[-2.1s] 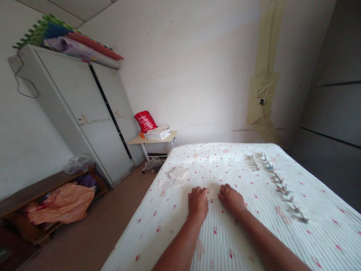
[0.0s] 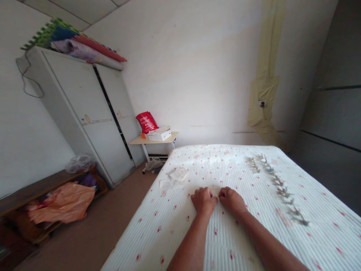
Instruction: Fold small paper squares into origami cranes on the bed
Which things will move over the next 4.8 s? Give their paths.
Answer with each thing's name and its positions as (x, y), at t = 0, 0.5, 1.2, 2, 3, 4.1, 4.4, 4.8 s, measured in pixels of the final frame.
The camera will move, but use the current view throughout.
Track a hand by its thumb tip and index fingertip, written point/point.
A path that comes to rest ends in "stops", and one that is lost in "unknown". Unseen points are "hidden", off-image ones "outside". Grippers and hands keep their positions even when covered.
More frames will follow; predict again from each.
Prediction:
left hand: (213, 198)/(210, 196) (206, 198)/(207, 198) (201, 199)/(206, 199) (205, 197)/(206, 198) (210, 200)/(208, 193) (210, 198)/(214, 194) (207, 198)/(211, 197) (207, 200)/(211, 200)
right hand: (224, 198)/(221, 199) (224, 198)/(221, 199) (224, 198)/(221, 199) (219, 197)/(221, 197) (219, 197)/(218, 194) (219, 194)/(217, 196) (220, 200)/(212, 192) (222, 197)/(217, 197)

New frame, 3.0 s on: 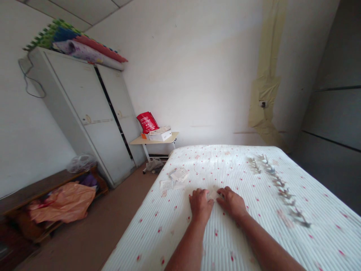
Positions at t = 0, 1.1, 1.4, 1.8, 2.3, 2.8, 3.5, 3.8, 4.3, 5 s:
left hand: (211, 200)/(208, 194) (210, 198)/(215, 195) (208, 199)/(212, 198) (207, 201)/(211, 201) (206, 200)/(209, 199) (205, 197)/(206, 200) (205, 200)/(209, 195) (209, 200)/(214, 201) (211, 199)/(214, 203) (209, 196)/(210, 197)
right hand: (220, 198)/(218, 194) (219, 195)/(218, 197) (221, 201)/(212, 193) (223, 197)/(217, 197) (221, 202)/(219, 205) (219, 192)/(220, 197) stops

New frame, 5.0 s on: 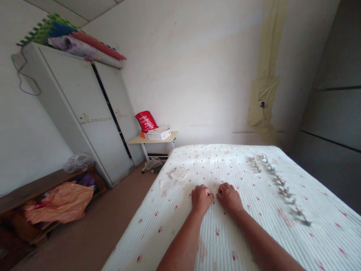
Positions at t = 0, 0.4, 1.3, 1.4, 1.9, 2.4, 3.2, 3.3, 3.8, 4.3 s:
left hand: (210, 195)/(210, 197) (209, 194)/(210, 195) (209, 195)/(210, 195) (209, 195)/(210, 195) (209, 195)/(210, 195) (209, 195)/(209, 195) (204, 195)/(207, 194) (204, 195)/(207, 194) (201, 195)/(206, 194) (206, 193)/(205, 194)
right hand: (220, 193)/(220, 194) (218, 194)/(220, 194) (226, 196)/(221, 194) (227, 196)/(221, 194) (229, 194)/(221, 190) (220, 195)/(217, 198) stops

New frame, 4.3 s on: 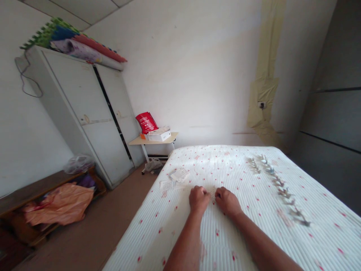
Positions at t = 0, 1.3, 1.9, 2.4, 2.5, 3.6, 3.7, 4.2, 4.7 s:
right hand: (219, 196)/(217, 198) (223, 197)/(220, 196) (228, 197)/(223, 196) (221, 195)/(221, 193) (220, 196)/(220, 194) (220, 198)/(218, 199) stops

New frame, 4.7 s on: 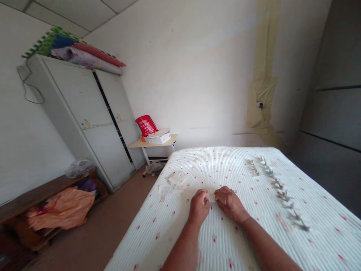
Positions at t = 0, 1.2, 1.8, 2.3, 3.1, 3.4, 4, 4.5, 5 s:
small white origami paper: (212, 198) (212, 196) (212, 193) stops
left hand: (204, 203)/(209, 202) (207, 201)/(208, 200) (206, 196)/(206, 197) (207, 196)/(206, 198) (207, 195)/(210, 196) (210, 196)/(212, 197) (213, 198)/(212, 199) stops

